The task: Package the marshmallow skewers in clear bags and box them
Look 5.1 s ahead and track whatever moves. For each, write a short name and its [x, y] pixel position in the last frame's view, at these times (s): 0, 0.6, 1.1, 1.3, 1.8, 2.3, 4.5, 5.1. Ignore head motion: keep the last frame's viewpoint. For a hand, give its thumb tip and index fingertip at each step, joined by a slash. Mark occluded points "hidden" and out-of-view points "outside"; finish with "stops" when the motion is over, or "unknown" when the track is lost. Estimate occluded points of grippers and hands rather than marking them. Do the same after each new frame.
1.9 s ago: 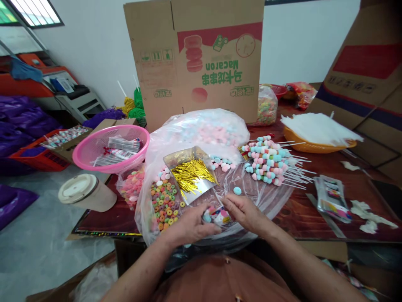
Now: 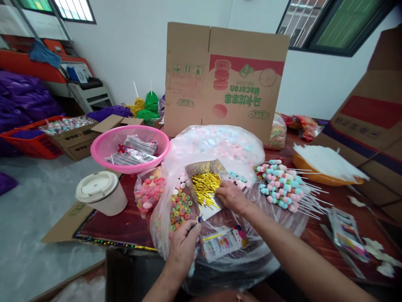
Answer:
pastel marshmallow skewer: [193, 250] [214, 255] [231, 270] [243, 280] [213, 237] [248, 275] hidden hidden
clear printed candy bag: [193, 250] [214, 255] [231, 270] [243, 280] [213, 237] [248, 275] hidden hidden
gold twist tie: hidden hidden [253, 246] [274, 237] [212, 213] [251, 245] hidden hidden
pile of marshmallow skewers: [283, 185] [283, 185] [283, 185] [283, 185] [283, 185] [283, 185] [283, 185] [273, 186]
left hand: [198, 222]/[200, 227] [223, 231]/[217, 226] unknown
right hand: [219, 194]/[218, 198] [224, 194]/[224, 187] [259, 249]/[264, 258] [277, 246]/[284, 255] [217, 213]/[223, 222] [259, 259]/[254, 271] outside [306, 159]/[293, 164]

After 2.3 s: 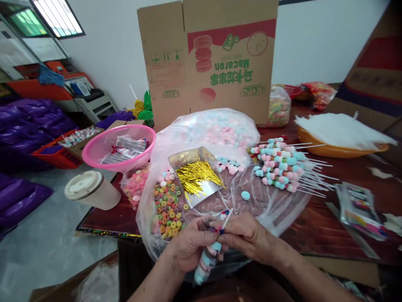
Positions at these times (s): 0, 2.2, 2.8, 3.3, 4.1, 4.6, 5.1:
pile of marshmallow skewers: [280, 165] [280, 165] [271, 169] [269, 194] [275, 187] stops
clear printed candy bag: [214, 227] [214, 227] [214, 227] [214, 227] [214, 227] [223, 225] [233, 220]
left hand: [220, 239]/[223, 230] [258, 196]/[247, 176] [285, 127]/[276, 128] [286, 155]/[275, 162] [223, 229]/[223, 218] [217, 216]/[221, 213] [240, 224]/[237, 226]
right hand: [220, 243]/[213, 255] outside [306, 133]/[292, 141] [302, 150]/[279, 158] [275, 239]/[267, 231] [237, 215]/[234, 214] [251, 219]/[255, 233]

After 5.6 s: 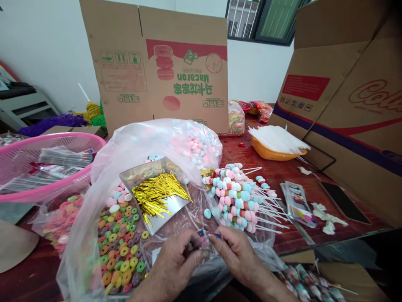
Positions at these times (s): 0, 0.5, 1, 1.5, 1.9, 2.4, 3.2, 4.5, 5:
clear printed candy bag: [199, 242] [201, 230] [188, 227] [192, 235] [198, 242] [206, 245] [180, 234] [179, 229] [183, 233]
pastel marshmallow skewer: hidden hidden hidden [236, 230] [228, 240] [218, 243] [193, 241] [188, 239] [193, 239]
left hand: [203, 251]/[201, 252] [189, 237]/[196, 235] [175, 237]/[184, 226] [185, 237]/[194, 230] [210, 260]/[206, 232] [222, 261]/[226, 222] [162, 204]/[176, 211] [171, 203]/[178, 199] [175, 206]/[185, 216]
right hand: [210, 237]/[217, 253] [223, 195]/[226, 207] [247, 189]/[244, 192] [286, 233]/[267, 227] [270, 240]/[258, 246] [242, 244]/[238, 255] [228, 259]/[215, 254] [206, 257]/[212, 279] [207, 251]/[209, 271]

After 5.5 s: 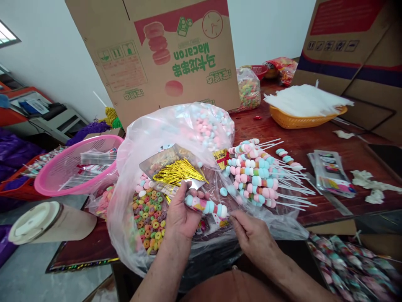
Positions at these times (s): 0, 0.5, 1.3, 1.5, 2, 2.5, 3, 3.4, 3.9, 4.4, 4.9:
pastel marshmallow skewer: [207, 206] [210, 207] [208, 214] [209, 212] [213, 209] [212, 209] [214, 210] [211, 212] [210, 214] [209, 210] [206, 205]
left hand: [184, 182]/[191, 184] [186, 185]/[191, 192] [187, 184]/[201, 188] [190, 184]/[204, 187] [194, 188]/[211, 190] [185, 188]/[203, 192] [211, 188]/[215, 201] [189, 188]/[206, 183] [189, 184]/[205, 197] [211, 196]/[217, 209] [223, 203]/[229, 214]
right hand: [231, 220]/[230, 229] [239, 218]/[232, 219] [224, 230]/[229, 247] [229, 224]/[233, 239] [233, 223]/[233, 235] [239, 224]/[232, 229] [234, 223]/[239, 237] [229, 226]/[232, 240] [232, 233]/[227, 241] [230, 230]/[227, 239] [232, 227]/[226, 236]

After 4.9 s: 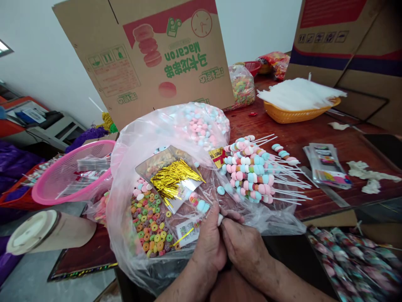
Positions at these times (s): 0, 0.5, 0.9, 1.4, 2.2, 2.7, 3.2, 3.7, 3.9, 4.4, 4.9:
clear printed candy bag: [197, 202] [199, 206] [194, 201] [197, 194] [208, 236] [210, 291] outside outside [150, 293] [192, 270] [201, 300]
pastel marshmallow skewer: [202, 206] [200, 207] [194, 201] [197, 194] [208, 236] [210, 291] outside outside [150, 293] [192, 270] [201, 300]
gold twist tie: [183, 237] [183, 237] [183, 237] [183, 237] [183, 237] [183, 237] [183, 237] [183, 237] [185, 237] [189, 236] [205, 265]
left hand: [217, 203]/[225, 214] [205, 189]/[208, 200] [208, 198]/[222, 206] [208, 234]/[206, 218] [211, 229]/[216, 239] [224, 266]/[230, 280] [214, 286]/outside [147, 265]/[153, 270] [154, 253]/[158, 256] [196, 238]/[200, 254] [209, 262]/[214, 260]
right hand: [229, 227]/[224, 235] [225, 229]/[220, 237] [225, 223]/[221, 232] [227, 214]/[226, 225] [219, 223]/[217, 219] [217, 249]/[226, 261] [219, 276]/[220, 279] [181, 239]/[184, 245] [186, 229]/[186, 236] [193, 238]/[202, 247] [198, 277]/[205, 290]

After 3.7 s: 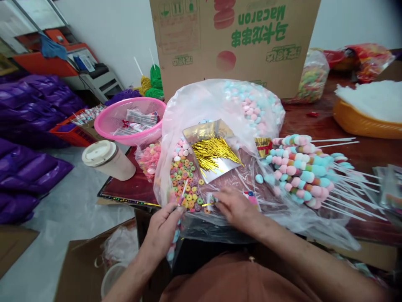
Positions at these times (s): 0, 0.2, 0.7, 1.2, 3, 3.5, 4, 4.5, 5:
clear printed candy bag: [174, 235] [186, 231] [233, 227] [253, 250] hidden [395, 230] outside hidden hidden
pastel marshmallow skewer: [174, 235] [186, 231] [233, 227] [253, 250] hidden [395, 230] outside hidden hidden
gold twist tie: [207, 205] [213, 203] [234, 199] [257, 225] hidden hidden hidden hidden hidden
clear printed candy bag: [234, 201] [234, 201] [234, 201] [234, 201] [234, 201] [234, 201] [248, 199] [259, 203] [266, 191]
left hand: [186, 209]/[187, 216] [193, 202]/[194, 207] [240, 203]/[241, 218] [264, 224]/[260, 226] unknown
right hand: [216, 201]/[216, 207] [218, 196]/[217, 201] [239, 201]/[248, 212] [261, 231]/[259, 244] unknown

